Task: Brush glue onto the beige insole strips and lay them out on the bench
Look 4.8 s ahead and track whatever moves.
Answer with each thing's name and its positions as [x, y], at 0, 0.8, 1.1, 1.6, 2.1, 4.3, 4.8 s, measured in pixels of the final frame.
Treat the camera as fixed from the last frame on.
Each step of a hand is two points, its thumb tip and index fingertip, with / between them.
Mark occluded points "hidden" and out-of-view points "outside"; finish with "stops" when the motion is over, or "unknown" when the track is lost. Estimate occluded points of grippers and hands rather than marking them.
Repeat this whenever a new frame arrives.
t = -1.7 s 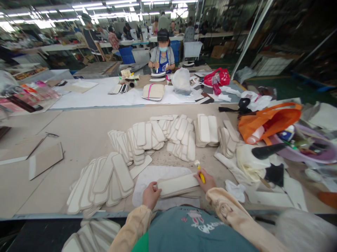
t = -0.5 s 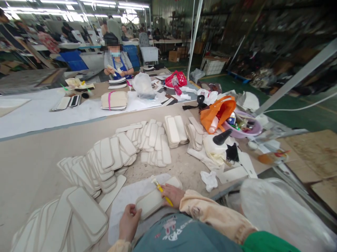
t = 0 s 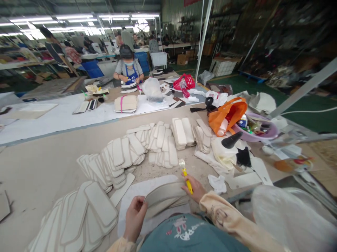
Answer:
yellow-handled glue brush: [187, 179] [190, 192] [191, 195] [189, 196] [183, 193] hidden [209, 188]
cream-faced insole strip: [164, 189] [159, 193] [160, 197] [159, 195] [153, 192] [111, 161] hidden
left hand: [148, 201]/[145, 203] [132, 170]/[129, 167] [133, 172]/[130, 170] [129, 172]/[127, 170] [148, 186]/[146, 181] [105, 154]/[102, 154] [156, 209]/[155, 189]
right hand: [184, 187]/[185, 183] [181, 196]/[187, 194] [183, 201]/[190, 198] [181, 205]/[188, 198] [176, 199]/[182, 194] unknown

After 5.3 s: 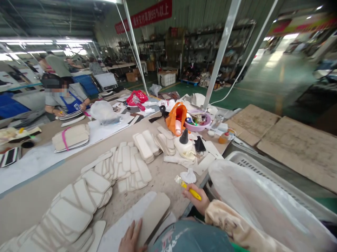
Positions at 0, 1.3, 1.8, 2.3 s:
yellow-handled glue brush: [190, 190] [208, 170] [201, 157] [194, 158]
right hand: [187, 193]/[188, 194] [205, 169]/[203, 170] [195, 157]/[196, 157] [190, 157]/[193, 157]

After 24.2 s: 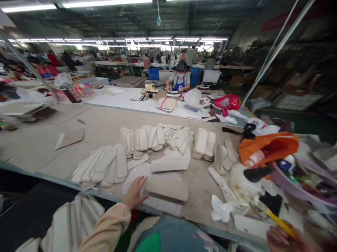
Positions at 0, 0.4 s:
yellow-handled glue brush: [275, 218] [193, 191]
left hand: [145, 196]/[146, 178] [148, 193]/[154, 177]
right hand: [292, 226]/[288, 231] [203, 190]/[201, 192]

